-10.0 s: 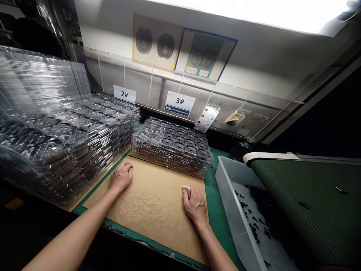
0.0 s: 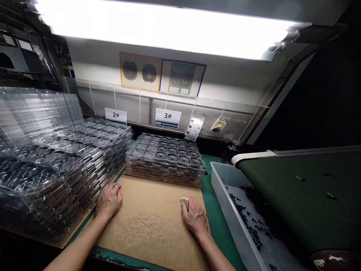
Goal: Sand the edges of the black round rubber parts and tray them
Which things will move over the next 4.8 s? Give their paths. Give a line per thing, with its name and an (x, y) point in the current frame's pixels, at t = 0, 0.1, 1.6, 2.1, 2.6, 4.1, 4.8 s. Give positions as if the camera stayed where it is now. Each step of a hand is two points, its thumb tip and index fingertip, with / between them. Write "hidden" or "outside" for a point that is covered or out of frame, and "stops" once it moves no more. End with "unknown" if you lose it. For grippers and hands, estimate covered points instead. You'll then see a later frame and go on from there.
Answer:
beige sanding block: (184, 202) (183, 201) outside outside outside outside (325, 153)
black round rubber part: hidden hidden outside outside outside outside (341, 173)
right hand: (185, 202)/(186, 206) (185, 202)/(186, 206) outside outside outside outside unknown

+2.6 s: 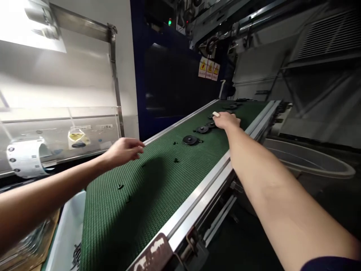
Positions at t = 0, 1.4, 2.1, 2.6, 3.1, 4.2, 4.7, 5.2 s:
beige sanding block: (216, 114) (211, 114) (127, 152) outside outside hidden hidden hidden
black round rubber part: (212, 125) (212, 125) (133, 169) outside outside hidden hidden hidden
right hand: (213, 118)/(218, 117) (207, 114)/(211, 114) unknown

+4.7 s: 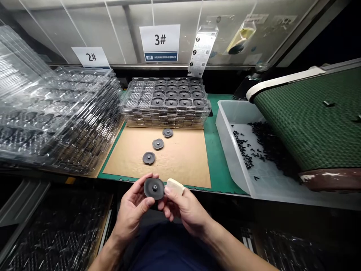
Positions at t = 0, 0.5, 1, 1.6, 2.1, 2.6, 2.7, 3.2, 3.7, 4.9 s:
beige sanding block: (175, 187) (175, 191) (165, 193) (161, 190) (170, 182) (159, 190) (159, 197) (157, 192) (157, 193) (156, 200)
black round rubber part: (154, 188) (143, 191) (147, 194) (144, 194) (143, 194) (144, 195) (142, 197) (143, 200) (143, 200) (141, 197)
left hand: (152, 196)/(151, 175) (138, 197)/(140, 175) (147, 207)/(141, 178) (143, 206)/(138, 178) (144, 205)/(136, 178) (144, 208)/(135, 181) (142, 208)/(136, 180) (133, 191)/(141, 180) (134, 192)/(143, 183) (132, 190)/(140, 178)
right hand: (165, 186)/(158, 193) (167, 193)/(166, 189) (164, 199)/(159, 203) (161, 190)/(160, 197) (169, 183)/(162, 183) (161, 194)/(155, 199) (158, 198)/(154, 203) (158, 196)/(156, 202) (159, 199)/(161, 209) (157, 197)/(160, 208)

